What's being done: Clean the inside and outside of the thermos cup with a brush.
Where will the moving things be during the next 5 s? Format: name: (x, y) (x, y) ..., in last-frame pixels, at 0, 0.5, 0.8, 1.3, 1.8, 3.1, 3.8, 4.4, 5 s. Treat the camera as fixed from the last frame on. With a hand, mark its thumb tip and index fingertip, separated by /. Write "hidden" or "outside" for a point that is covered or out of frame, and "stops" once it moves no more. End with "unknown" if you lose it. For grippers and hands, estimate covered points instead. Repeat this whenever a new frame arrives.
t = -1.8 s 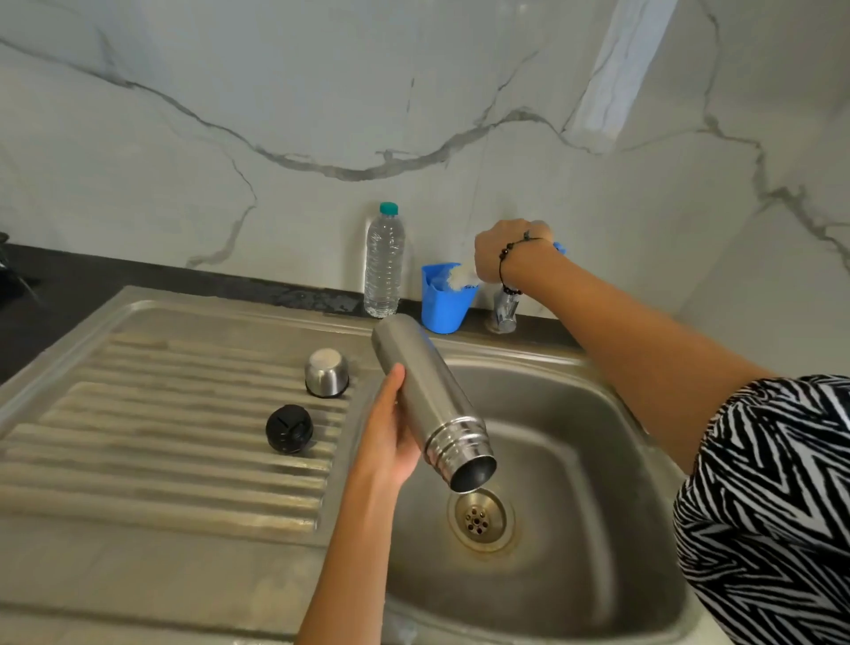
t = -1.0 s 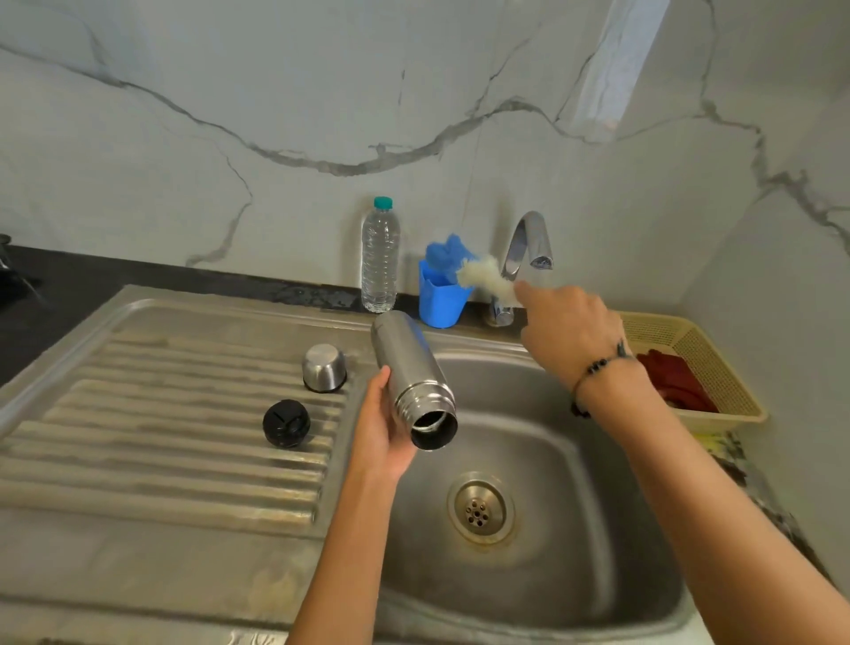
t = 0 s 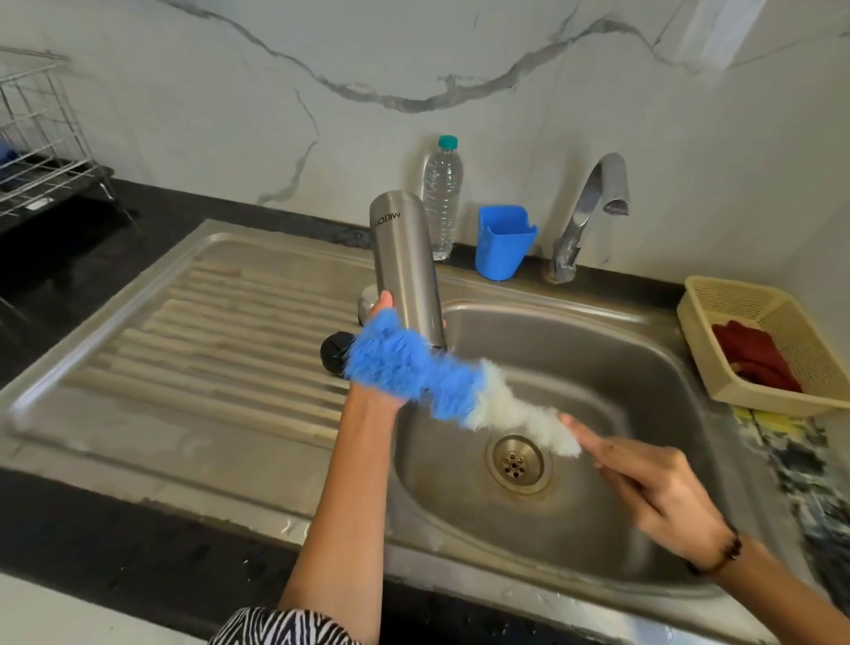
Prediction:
stainless steel thermos body: (408, 277) (419, 277) (403, 285) (415, 282) (433, 282) (478, 283) (438, 275) (422, 272) (434, 268)
blue and white bottle brush: (487, 398) (489, 391) (522, 390) (508, 381) (505, 376) (514, 392) (511, 391) (533, 393) (514, 390)
left hand: (394, 292)/(427, 310) (401, 290)/(428, 315) (383, 292)/(429, 306) (389, 296)/(434, 309) (396, 300)/(433, 316) (445, 305)/(495, 326) (414, 298)/(460, 306) (408, 297)/(448, 307) (400, 294)/(461, 310)
right hand: (594, 454)/(561, 408) (598, 428)/(561, 384) (619, 434)/(585, 386) (607, 417)/(573, 376) (619, 413)/(581, 375) (627, 416)/(585, 379) (625, 411)/(585, 376) (648, 406)/(603, 370) (629, 409)/(587, 371)

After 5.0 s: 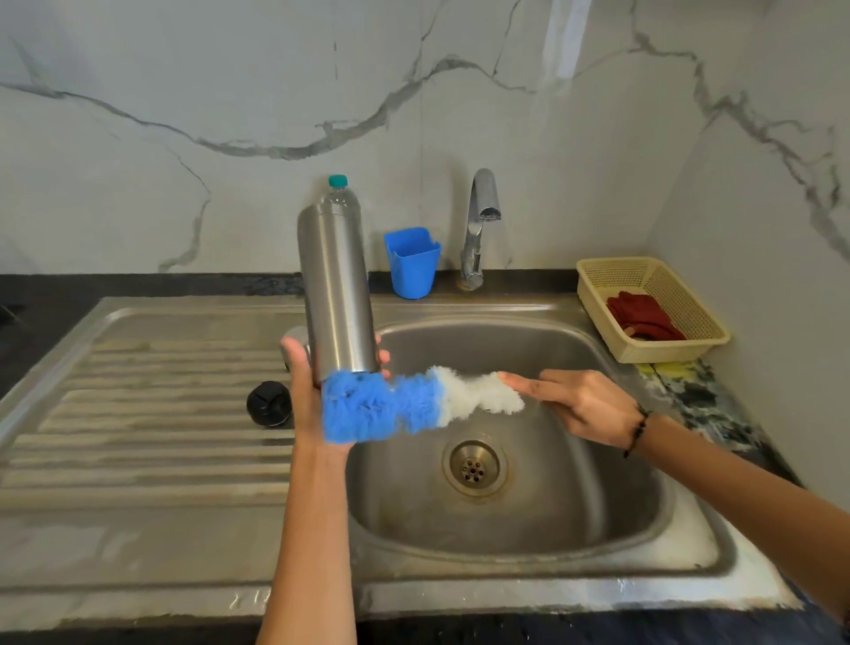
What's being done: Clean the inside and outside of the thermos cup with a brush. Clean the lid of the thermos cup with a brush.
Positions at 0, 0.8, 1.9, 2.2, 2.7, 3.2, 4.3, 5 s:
stainless steel thermos body: (337, 301) (318, 313) (147, 402) (135, 434) (142, 449) (129, 463) stops
blue and white bottle brush: (441, 398) (451, 398) (312, 375) (302, 380) (305, 390) (315, 383) (425, 283) (406, 232)
black thermos stopper lid: (270, 404) (270, 404) (270, 404) (270, 404) (270, 404) (270, 404) (292, 377) (376, 333)
left hand: (304, 332)/(375, 334) (303, 334)/(354, 328) (218, 444)/(117, 435) (214, 475)/(111, 472) (218, 486)/(124, 483) (180, 495)/outside (300, 384)/(285, 357) (378, 331)/(369, 326)
right hand: (544, 389)/(500, 364) (538, 393)/(495, 363) (417, 422)/(396, 402) (406, 424)/(385, 406) (410, 431)/(388, 412) (420, 429)/(399, 410) (503, 362)/(480, 311) (432, 211)/(435, 218)

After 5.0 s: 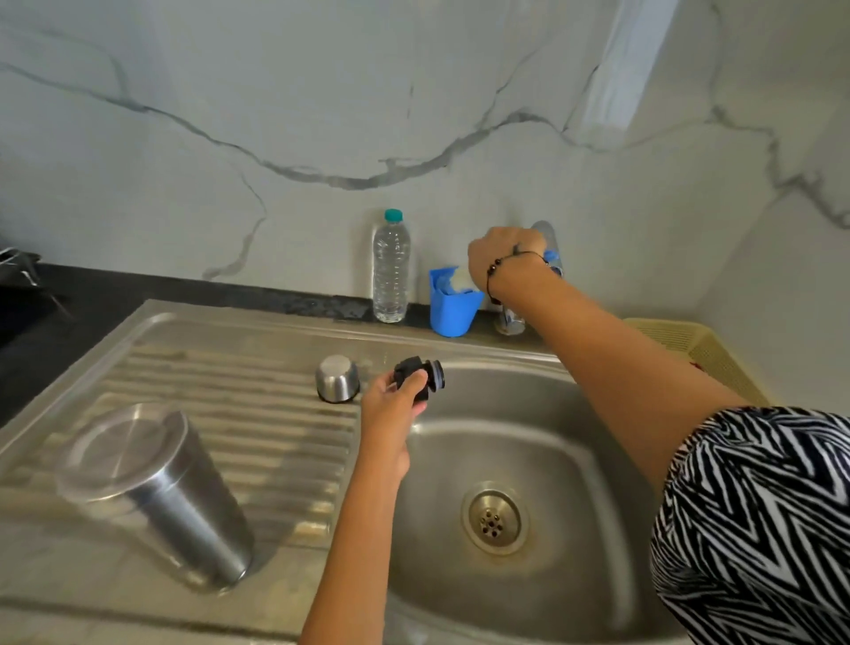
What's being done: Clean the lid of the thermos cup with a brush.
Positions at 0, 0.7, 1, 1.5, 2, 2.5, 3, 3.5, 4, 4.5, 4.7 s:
blue and white bottle brush: (462, 278) (485, 273) (496, 298) (442, 424) (451, 419) (456, 409) (447, 402) (451, 404) (456, 418) (448, 408) (442, 400)
black thermos stopper lid: (420, 378) (414, 377) (404, 380) (364, 391) (375, 391) (380, 383) (379, 391) (383, 395) (374, 401) stops
left hand: (422, 376)/(411, 367) (413, 375)/(411, 370) (395, 374)/(402, 373) (350, 379)/(369, 378) (367, 379)/(379, 379) (367, 376)/(377, 375) (387, 386)/(373, 379) (393, 392)/(372, 382) (379, 406)/(370, 375) (383, 407)/(368, 375) (382, 401)/(360, 379)
right hand: (493, 262)/(492, 267) (530, 276)/(530, 285) (564, 338)/(543, 323) (521, 521)/(491, 476) (524, 514)/(500, 472) (528, 506)/(513, 460) (536, 519)/(506, 447) (541, 526)/(510, 457) (557, 517)/(525, 466) (540, 508)/(503, 449) (532, 474)/(495, 418)

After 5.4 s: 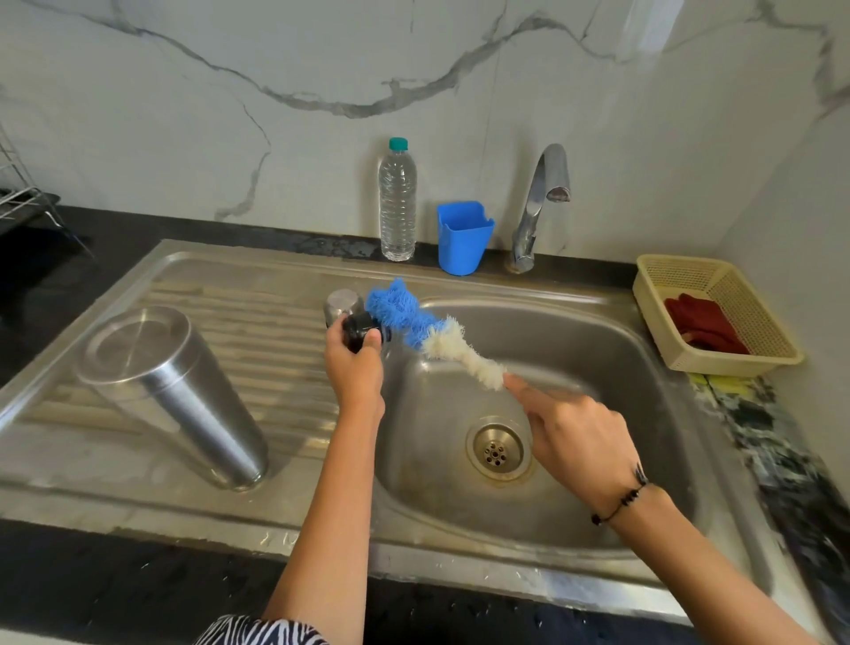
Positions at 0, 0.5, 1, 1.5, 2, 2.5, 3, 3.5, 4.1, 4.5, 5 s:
blue and white bottle brush: (444, 340) (465, 321) (454, 352) (458, 341) (457, 332) (443, 333) (433, 341) (447, 338) (464, 332) (459, 338) (458, 351)
black thermos stopper lid: (363, 331) (381, 317) (355, 332) (373, 322) (358, 322) (359, 319) (340, 323) (356, 319) (388, 320) (373, 322) (366, 321)
left hand: (372, 335)/(347, 314) (383, 324)/(363, 297) (369, 331)/(348, 310) (381, 325)/(358, 310) (365, 331)/(340, 303) (372, 315)/(358, 296) (354, 329)/(324, 306) (367, 330)/(346, 300) (385, 337)/(377, 296) (390, 326)/(361, 306) (365, 337)/(354, 316)
right hand: (535, 408)/(499, 361) (551, 385)/(518, 344) (556, 415)/(519, 381) (548, 395)/(514, 355) (556, 399)/(518, 351) (549, 424)/(511, 374) (549, 438)/(509, 385) (546, 392)/(507, 339) (555, 380)/(518, 335) (549, 392)/(515, 342) (554, 410)/(520, 353)

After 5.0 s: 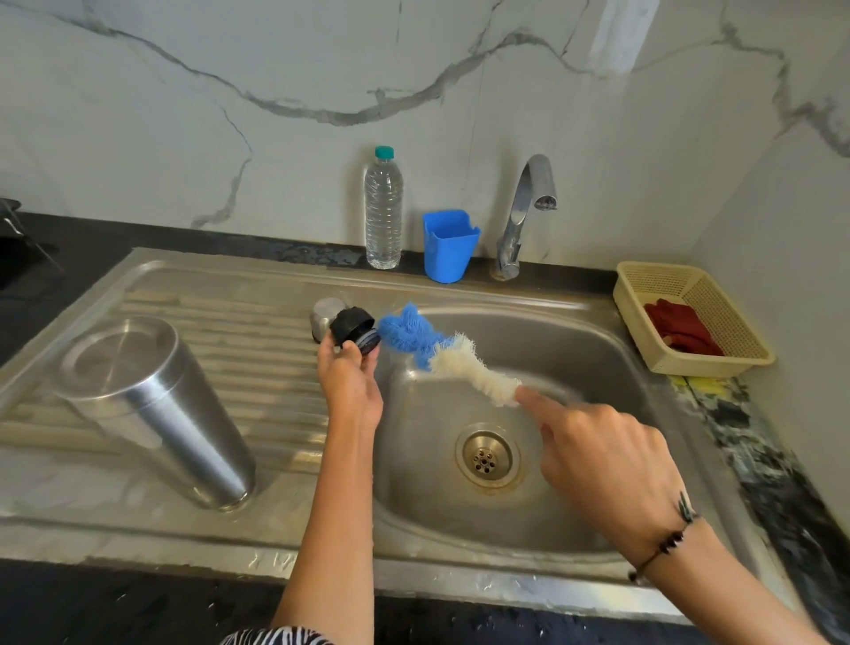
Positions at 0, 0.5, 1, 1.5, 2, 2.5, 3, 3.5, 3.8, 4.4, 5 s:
blue and white bottle brush: (453, 358) (456, 331) (453, 338) (443, 334) (450, 328) (441, 337) (437, 338) (463, 330) (452, 340) (455, 348) (430, 348)
black thermos stopper lid: (355, 330) (370, 326) (364, 314) (368, 322) (380, 312) (370, 325) (374, 328) (384, 309) (383, 324) (376, 331) (364, 342)
left hand: (354, 346)/(342, 325) (369, 334)/(369, 319) (365, 332)/(365, 315) (373, 333)/(371, 317) (365, 312)/(388, 302) (361, 322)/(380, 310) (356, 307)/(383, 298) (369, 311)/(395, 298) (364, 317)/(395, 302) (358, 313)/(383, 302) (344, 332)/(352, 316)
right hand: (550, 414)/(515, 359) (556, 399)/(518, 346) (546, 420)/(514, 375) (543, 418)/(511, 378) (549, 414)/(512, 375) (543, 424)/(509, 380) (535, 424)/(505, 381) (545, 425)/(522, 379) (540, 429)/(513, 385) (546, 430)/(524, 387) (533, 426)/(498, 380)

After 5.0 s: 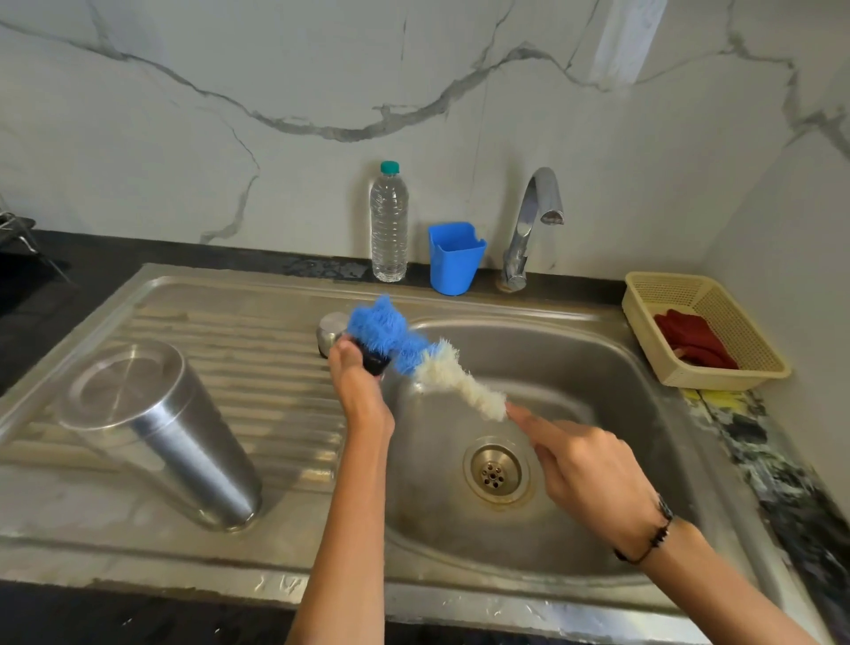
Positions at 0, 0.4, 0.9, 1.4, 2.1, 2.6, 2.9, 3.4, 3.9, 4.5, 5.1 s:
blue and white bottle brush: (437, 366) (441, 378) (434, 377) (442, 370) (448, 354) (445, 351) (446, 363) (441, 361) (414, 359) (423, 357) (489, 224)
black thermos stopper lid: (371, 358) (363, 359) (366, 370) (366, 357) (383, 349) (374, 336) (368, 342) (351, 334) (312, 378) (310, 390) (304, 397)
left hand: (350, 349)/(358, 332) (346, 344)/(356, 326) (354, 350)/(365, 334) (352, 345)/(368, 335) (354, 324)/(398, 331) (368, 333)/(383, 328) (376, 336)/(378, 329) (370, 335)/(358, 324) (328, 390)/(297, 366) (326, 401)/(288, 380) (395, 319)/(372, 296)
right hand: (542, 446)/(505, 398) (542, 463)/(506, 422) (542, 468)/(506, 414) (535, 459)/(503, 420) (534, 449)/(509, 404) (531, 438)/(497, 399) (532, 448)/(503, 403) (528, 448)/(493, 406) (498, 434)/(466, 398) (504, 429)/(474, 392) (547, 240)/(526, 230)

